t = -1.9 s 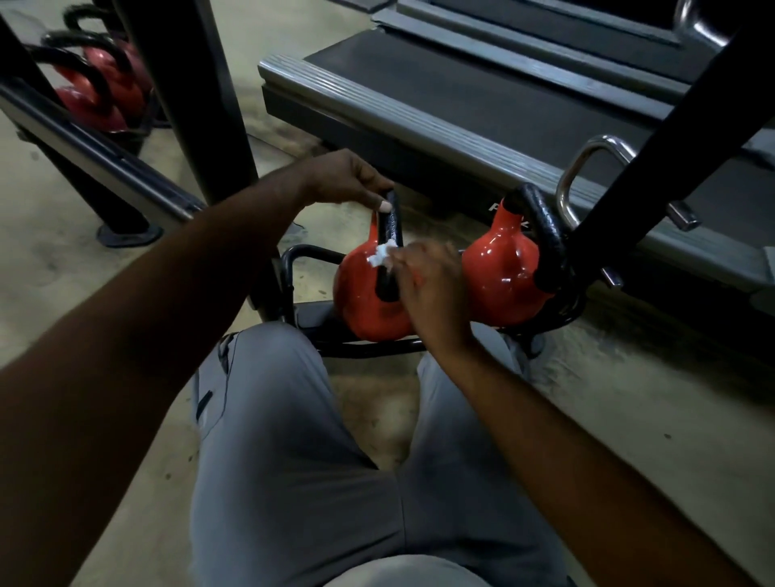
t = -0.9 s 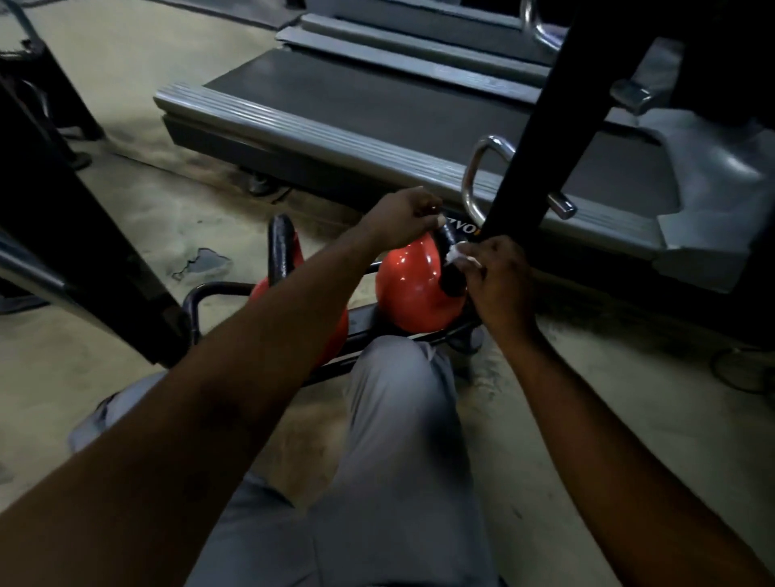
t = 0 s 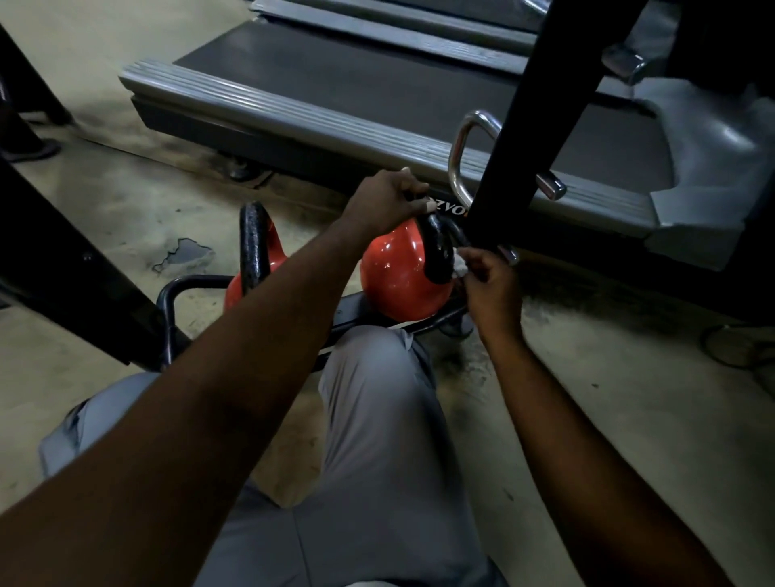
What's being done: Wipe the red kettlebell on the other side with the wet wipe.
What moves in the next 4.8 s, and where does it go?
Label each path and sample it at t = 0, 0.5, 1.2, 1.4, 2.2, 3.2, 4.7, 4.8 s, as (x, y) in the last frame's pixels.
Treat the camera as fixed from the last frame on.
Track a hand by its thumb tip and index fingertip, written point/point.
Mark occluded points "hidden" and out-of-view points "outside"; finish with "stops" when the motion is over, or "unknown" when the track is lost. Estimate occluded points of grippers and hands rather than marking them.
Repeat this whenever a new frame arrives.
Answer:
white wet wipe: (459, 265) (447, 223) hidden hidden hidden hidden hidden hidden
left hand: (433, 205)/(425, 187) (429, 207)/(424, 188) (453, 314)/(459, 280) (448, 317)/(457, 281) (443, 290)/(445, 257) (440, 270)/(446, 241) (445, 297)/(450, 256) (442, 297)/(449, 255)
right hand: (454, 270)/(448, 257) (443, 229)/(442, 219) (417, 209)/(419, 202) (408, 208)/(407, 205) (399, 193)/(399, 190) (391, 202)/(392, 186) (395, 202)/(391, 196) (399, 202)/(392, 197)

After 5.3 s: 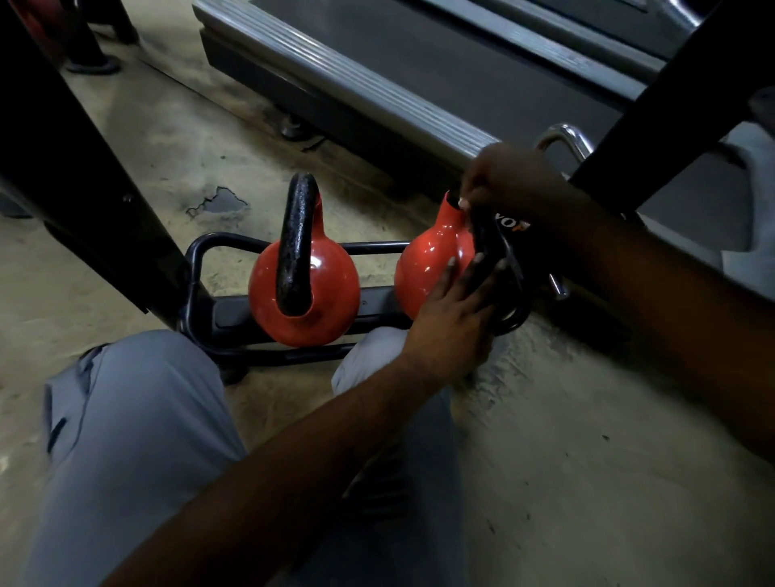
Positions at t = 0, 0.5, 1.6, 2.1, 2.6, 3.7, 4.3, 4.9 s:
white wet wipe: hidden hidden hidden hidden hidden (513, 278) (509, 287) (505, 295)
left hand: (483, 324)/(501, 285) (481, 334)/(500, 282) (477, 354)/(495, 316) (470, 208)/(478, 186) (486, 197)/(480, 189) (485, 199)/(479, 190) (486, 198)/(478, 188) (485, 203)/(481, 200)
right hand: (468, 206)/(472, 200) (484, 220)/(470, 224) (479, 223)/(480, 224) (498, 248)/(502, 250) (465, 242)/(470, 249) (508, 283)/(510, 291) (441, 264)/(457, 272) (495, 306)/(508, 302)

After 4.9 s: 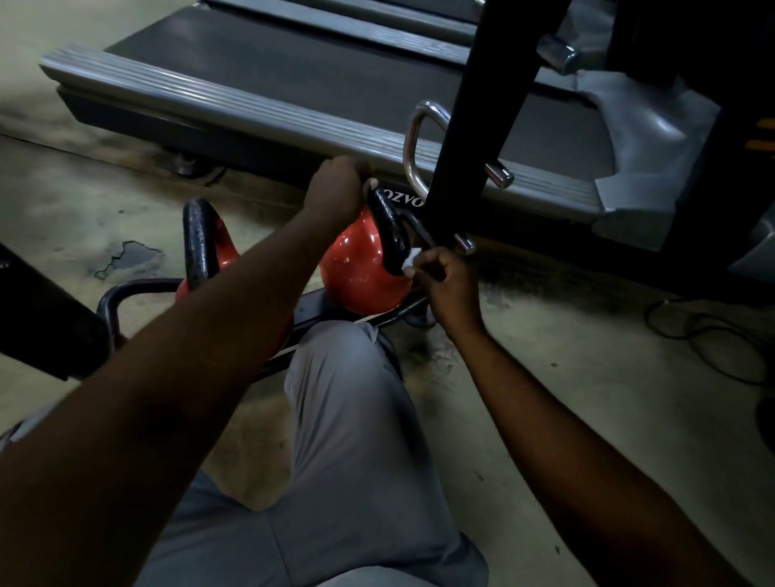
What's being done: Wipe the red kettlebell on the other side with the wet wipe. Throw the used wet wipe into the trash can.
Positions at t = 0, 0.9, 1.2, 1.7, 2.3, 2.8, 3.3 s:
white wet wipe: (412, 259) (416, 245) (401, 233) (414, 252) (415, 253) (491, 212) hidden
left hand: (373, 184)/(370, 183) (385, 192)/(372, 182) (387, 196)/(375, 190) (393, 206)/(373, 179) (389, 209)/(375, 186) (362, 231)/(376, 224) unknown
right hand: (408, 271)/(415, 264) (423, 254)/(412, 242) (406, 238)/(403, 226) (410, 262)/(412, 244) (411, 249)/(412, 244) (473, 225)/(480, 199) unknown

